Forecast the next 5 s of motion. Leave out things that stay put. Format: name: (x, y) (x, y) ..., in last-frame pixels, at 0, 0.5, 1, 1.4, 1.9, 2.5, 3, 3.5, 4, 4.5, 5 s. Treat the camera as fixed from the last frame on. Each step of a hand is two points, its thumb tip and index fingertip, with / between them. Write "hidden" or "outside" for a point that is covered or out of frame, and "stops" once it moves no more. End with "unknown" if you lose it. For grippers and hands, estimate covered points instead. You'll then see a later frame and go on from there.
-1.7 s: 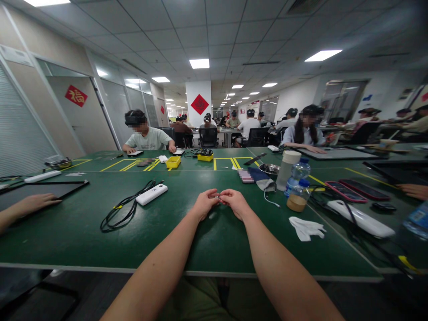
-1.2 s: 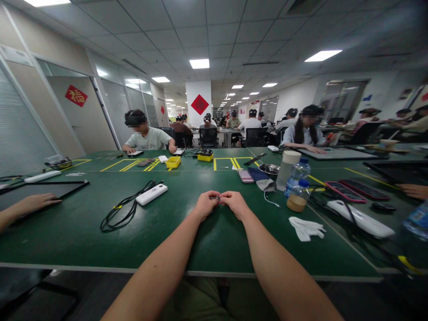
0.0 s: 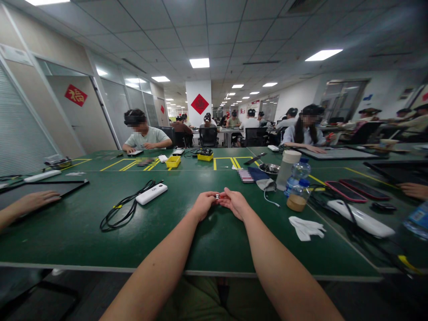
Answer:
left hand: (219, 200)/(222, 197) (216, 191)/(220, 197) (220, 198)/(220, 197) (217, 195)/(217, 192) (218, 199)/(217, 193) (219, 197)/(216, 194) (219, 198)/(217, 195) (218, 194)/(219, 195) (214, 190)/(218, 192) (215, 190)/(218, 195) (220, 195)/(219, 199)
right hand: (224, 189)/(221, 195) (227, 187)/(223, 196) (220, 200)/(221, 196) (221, 199)/(222, 193) (222, 196)/(222, 194) (222, 194)/(224, 195) (221, 198)/(221, 196) (219, 199)/(220, 197) (219, 199)/(216, 192) (218, 198)/(216, 192) (216, 201)/(215, 190)

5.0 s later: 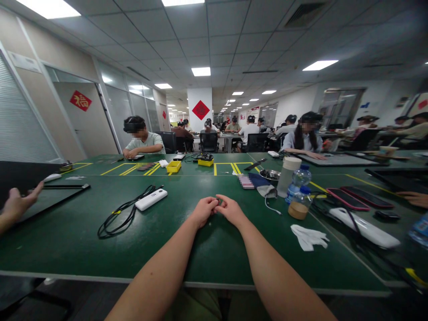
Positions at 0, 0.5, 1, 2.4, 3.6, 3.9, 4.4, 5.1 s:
small shiny metal piece: hidden hidden hidden hidden (227, 223) (225, 220) (222, 214) (218, 206)
left hand: (220, 202)/(219, 206) (212, 196)/(214, 200) (218, 209)/(217, 208) (150, 197)/(156, 200) (217, 222)/(224, 210) (223, 216)/(226, 217) (214, 210)/(217, 208) (216, 208)/(219, 207)
right hand: (217, 208)/(216, 197) (219, 201)/(217, 199) (221, 200)/(218, 203) (222, 200)/(220, 205) (224, 208)/(221, 207) (226, 228)/(229, 224) (221, 211)/(223, 207) (221, 208)/(219, 205)

